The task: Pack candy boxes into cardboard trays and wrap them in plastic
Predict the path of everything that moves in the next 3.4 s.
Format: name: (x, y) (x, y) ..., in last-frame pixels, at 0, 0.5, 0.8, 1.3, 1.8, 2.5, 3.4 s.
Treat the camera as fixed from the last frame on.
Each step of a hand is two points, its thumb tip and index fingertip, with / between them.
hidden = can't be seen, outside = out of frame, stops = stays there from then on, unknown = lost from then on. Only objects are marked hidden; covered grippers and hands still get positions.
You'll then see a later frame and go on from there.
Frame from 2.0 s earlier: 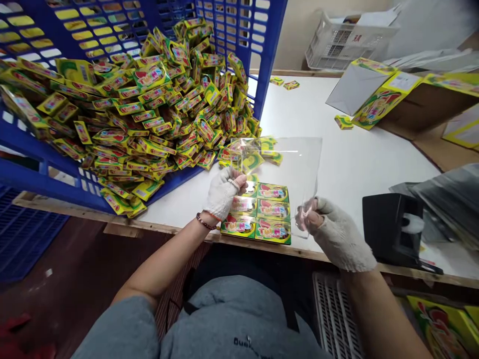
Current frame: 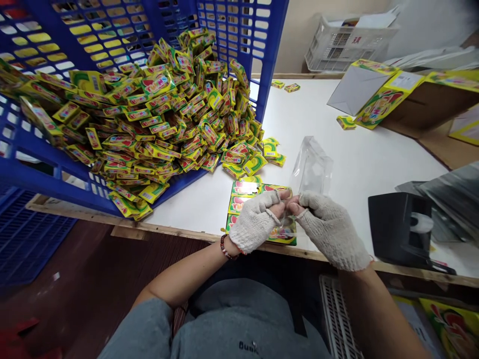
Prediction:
clear plastic wrapping sheet: (309, 174) (256, 136) (245, 135) (317, 148) (304, 184) (262, 212) (263, 210)
clear plastic wrapping sheet: hidden (359, 162) (326, 195) stops
left hand: (294, 204)/(293, 195) (225, 150)/(217, 140) (231, 159)/(230, 152) (263, 213)/(265, 196) (266, 208)/(266, 196) (237, 181)/(232, 187) (288, 207)/(295, 199)
right hand: (280, 201)/(287, 215) (366, 186)/(379, 199) (343, 198)/(355, 200) (330, 160)/(345, 155) (312, 171)/(318, 168) (282, 186)/(283, 193) (299, 234)/(295, 217)

